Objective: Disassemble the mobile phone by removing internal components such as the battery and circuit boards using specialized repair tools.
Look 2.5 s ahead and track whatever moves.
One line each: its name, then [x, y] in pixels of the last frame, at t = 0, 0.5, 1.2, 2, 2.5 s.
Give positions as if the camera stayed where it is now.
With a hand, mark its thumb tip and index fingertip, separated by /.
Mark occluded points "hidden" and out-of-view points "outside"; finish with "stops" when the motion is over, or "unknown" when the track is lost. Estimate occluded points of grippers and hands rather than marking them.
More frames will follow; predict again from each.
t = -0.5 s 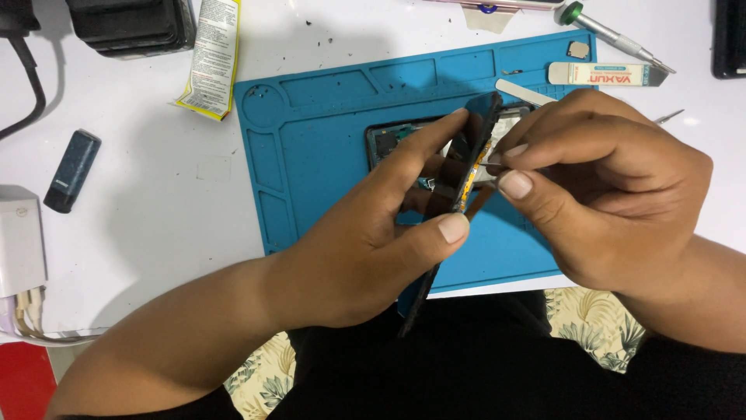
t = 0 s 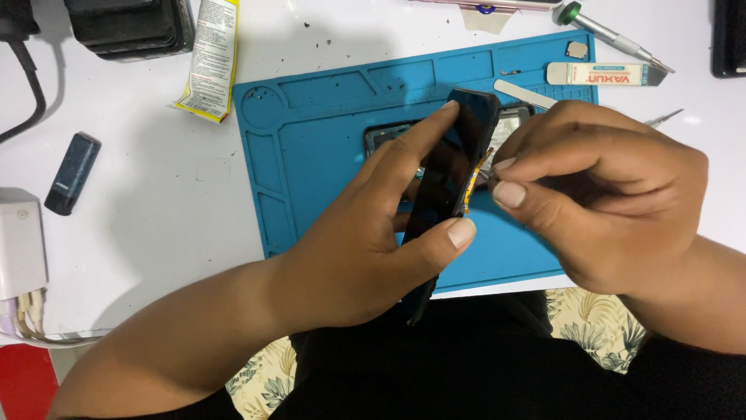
right hand: [493, 184]/[506, 176] [507, 194]/[502, 178] [501, 197]/[495, 178] [487, 202]/[485, 187] [497, 196]/[486, 181]

